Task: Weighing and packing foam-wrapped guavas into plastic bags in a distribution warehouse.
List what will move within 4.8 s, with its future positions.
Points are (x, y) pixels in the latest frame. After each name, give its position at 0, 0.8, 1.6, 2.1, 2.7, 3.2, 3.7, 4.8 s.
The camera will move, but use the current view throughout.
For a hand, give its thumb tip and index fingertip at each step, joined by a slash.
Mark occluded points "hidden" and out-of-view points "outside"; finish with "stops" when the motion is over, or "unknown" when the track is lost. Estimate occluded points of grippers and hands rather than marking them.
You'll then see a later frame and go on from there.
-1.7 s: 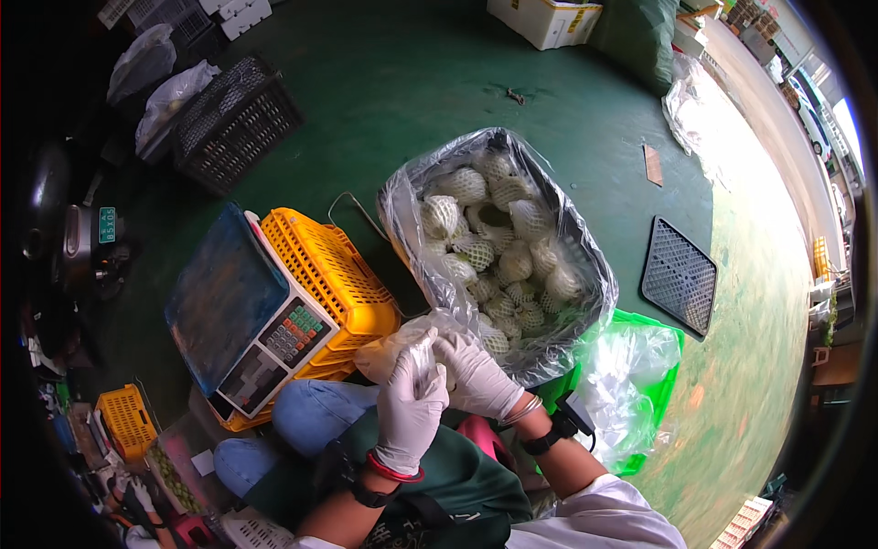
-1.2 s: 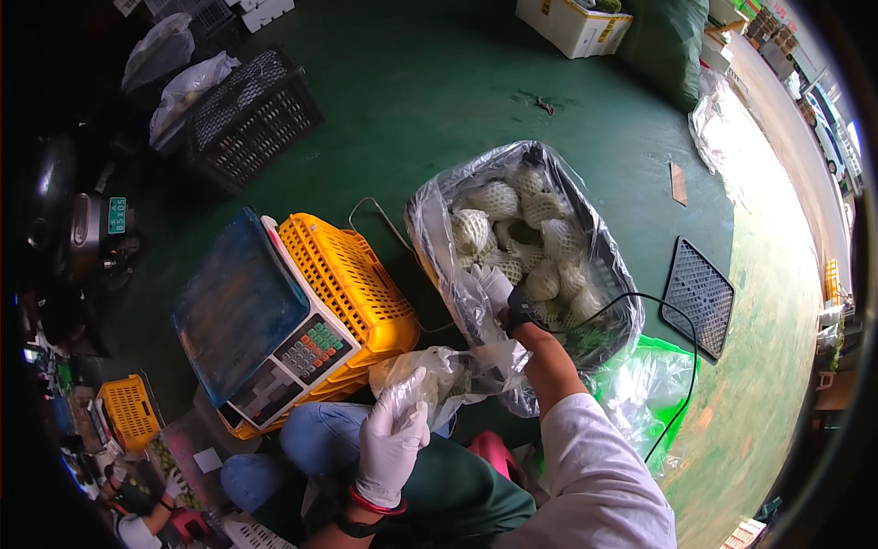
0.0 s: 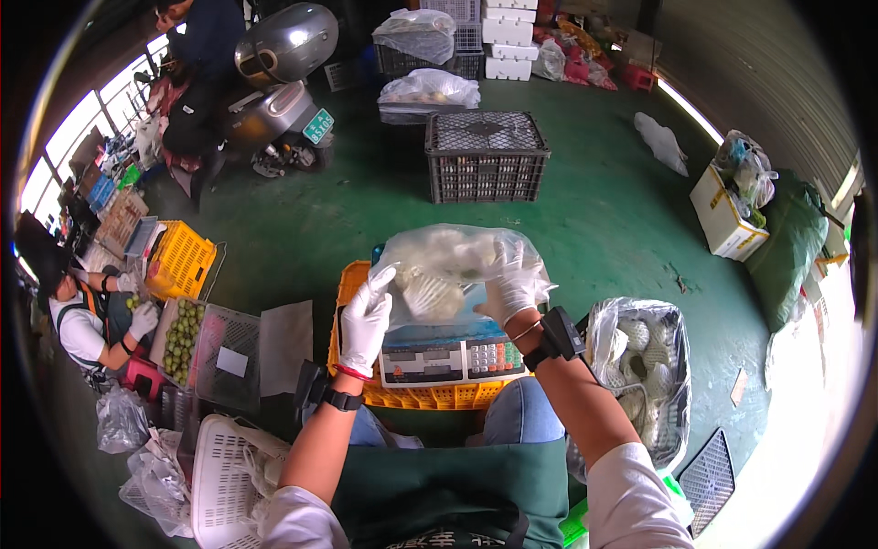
clear plastic bag: (460, 272) (452, 294) (444, 285) (425, 281) (427, 282) (444, 290) (459, 284) (448, 280)
foam-wrapped guava: (434, 295) (443, 315) stops
left hand: (388, 300)/(390, 274) (394, 349)/(385, 335) (360, 332)/(355, 318) (340, 333)/(338, 318) (337, 329)/(341, 315) (352, 336)/(355, 328) (366, 346)/(368, 338) (403, 338)/(399, 313)
right hand: (483, 312)/(481, 253) (502, 334)/(489, 323) (624, 398)/(633, 396) (625, 419)/(636, 409) (561, 444)/(567, 444) (558, 452)/(566, 450) (628, 440)/(635, 442) (514, 293)/(527, 264)

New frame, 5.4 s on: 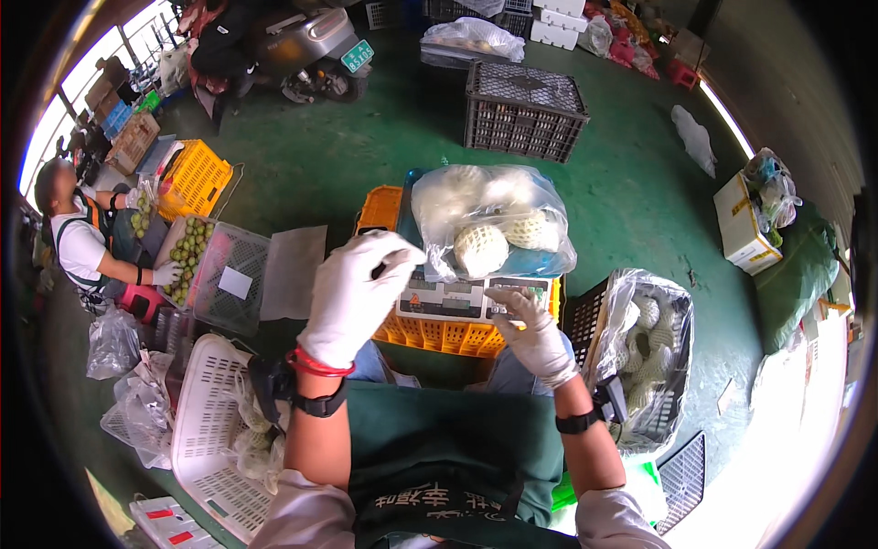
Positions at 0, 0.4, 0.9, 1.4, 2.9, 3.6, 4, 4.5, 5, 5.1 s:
clear plastic bag: (491, 222) (495, 202) (511, 217) (489, 203) (482, 238) (482, 238) (476, 246) (241, 398) hidden hidden
left hand: (415, 262)/(415, 256) (559, 212)/(568, 213) (500, 226)/(503, 214) (509, 242)/(503, 232) (449, 177)/(436, 196) (466, 212)/(459, 204) (465, 209)/(461, 203) (243, 375)/(244, 363) (227, 372)/(225, 360) (262, 329)/(267, 315)
right hand: (498, 315)/(493, 291) (453, 298)/(448, 282) (520, 258)/(516, 251) (486, 234)/(480, 212) (520, 290)/(522, 293) (499, 250)/(496, 243) (525, 245)/(524, 265) (477, 350)/(471, 331) (668, 496)/(663, 494) (645, 520)/(638, 518)

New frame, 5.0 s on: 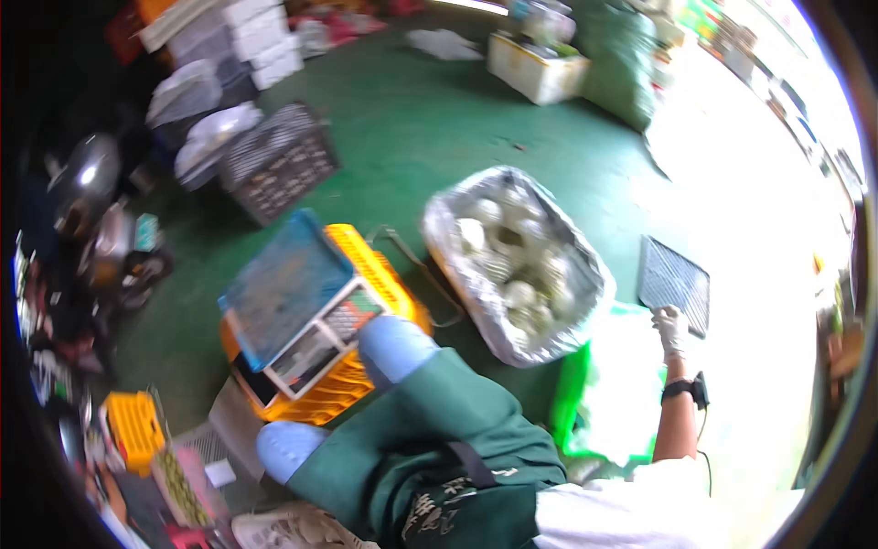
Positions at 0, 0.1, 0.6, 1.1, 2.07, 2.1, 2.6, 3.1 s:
left hand: (262, 538)/(255, 532) (236, 491)/(230, 480) (461, 387)/(472, 384) (405, 407)/(413, 403) (426, 417)/(433, 413) (422, 415)/(429, 411) (422, 414)/(431, 411) (419, 408)/(429, 404)
right hand: (654, 308)/(649, 312) (660, 340)/(653, 345) (591, 426)/(602, 425) (636, 401)/(635, 412) (567, 319)/(567, 308) (562, 316)/(563, 304) (523, 297)/(524, 280) (527, 294)/(530, 273)

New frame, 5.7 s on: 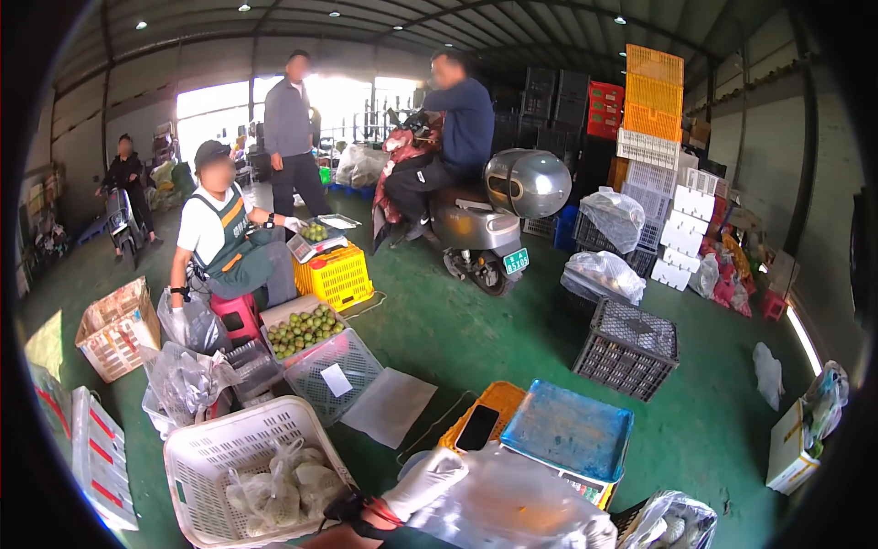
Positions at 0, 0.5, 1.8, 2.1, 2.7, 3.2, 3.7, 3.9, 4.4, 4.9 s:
clear plastic bag: (501, 505) (561, 525) (544, 537) outside (542, 459) (640, 528) outside outside outside outside
left hand: (460, 479)/(457, 464) (548, 538)/(549, 527) (525, 531)/(536, 482) (487, 489)/(489, 483) (528, 452)/(543, 445) (625, 545)/(627, 539) outside outside (586, 529)/(591, 529) outside
right hand: (596, 517)/(587, 524) (553, 548)/(553, 544) (607, 513)/(591, 529) (599, 539)/(594, 536) outside outside outside/(584, 540) outside/(576, 539) outside (637, 533)/(657, 530)

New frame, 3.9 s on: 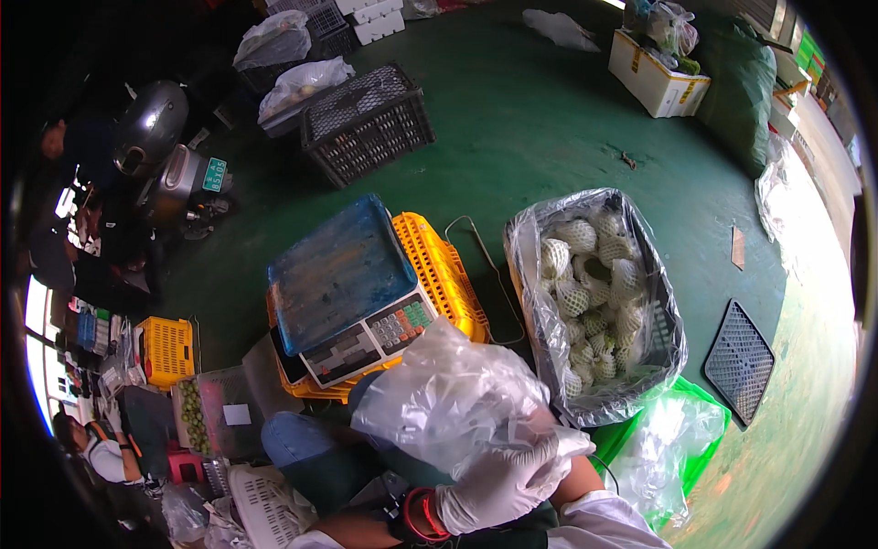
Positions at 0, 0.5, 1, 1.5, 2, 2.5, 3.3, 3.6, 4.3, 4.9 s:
clear plastic bag: (453, 398) (498, 385) (503, 366) (507, 368) (495, 375) (490, 366) (489, 372) (499, 368) (357, 260) (344, 266)
foam-wrapped guava: hidden hidden hidden hidden hidden hidden (577, 371) (504, 371) (358, 272) (337, 273)
left hand: (561, 467)/(571, 442) (459, 347)/(467, 340) (523, 380)/(531, 352) (531, 384)/(540, 354) (516, 382)/(522, 357) (533, 382)/(539, 356) (520, 385)/(527, 359) (431, 357)/(453, 333) (268, 314)/(269, 294) (297, 352)/(279, 335)
right hand: (480, 375)/(471, 355) (555, 403)/(570, 403) (554, 266)/(573, 245) (518, 381)/(514, 366) (573, 303)/(584, 288) (509, 377)/(509, 356) (590, 370)/(579, 349) (521, 388)/(529, 348) (376, 275)/(365, 221) (377, 291)/(357, 269)

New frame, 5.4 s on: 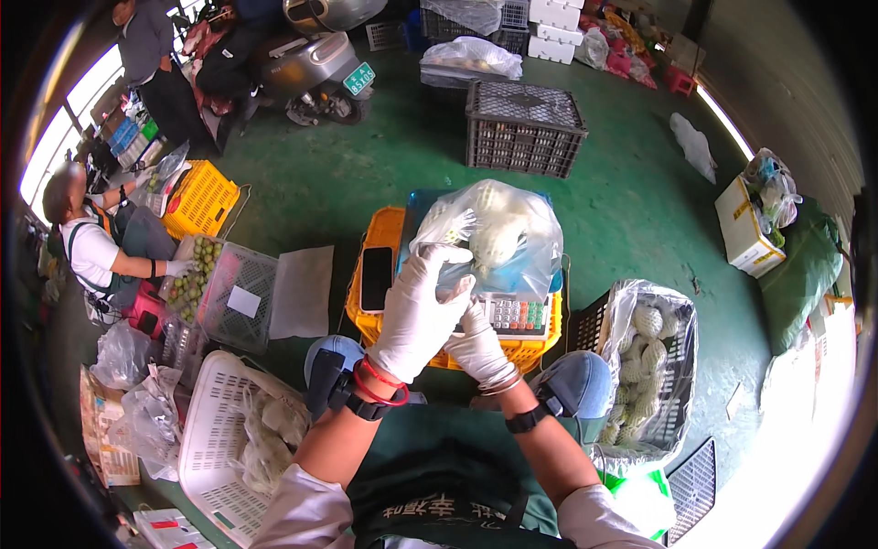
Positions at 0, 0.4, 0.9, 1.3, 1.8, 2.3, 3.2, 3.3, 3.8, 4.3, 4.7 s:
foam-wrapped guava: (497, 242) (497, 242) (497, 242) (497, 242) (497, 242) (497, 242) (497, 242) (497, 242) (496, 248) (496, 254) (508, 264)
foam-wrapped guava: hidden hidden hidden hidden hidden hidden (644, 394) (652, 384) (458, 241) (444, 251) (444, 251)
left hand: (452, 280)/(451, 255) (411, 263)/(390, 229) (403, 267)/(392, 245) (351, 307)/(359, 322) (455, 309)/(450, 326) (470, 316)/(466, 331) (419, 307)/(419, 292) (390, 289)/(366, 251) (419, 254)/(427, 245) (429, 268)/(425, 233) (432, 277)/(425, 248)
right hand: (436, 331)/(444, 302) (521, 297)/(516, 269) (517, 307)/(505, 290) (647, 393)/(642, 387) (600, 408)/(600, 411) (604, 432)/(605, 435) (665, 395)/(644, 382) (679, 390)/(655, 369) (451, 259)/(458, 234) (509, 260)/(513, 234) (531, 263)/(521, 243)

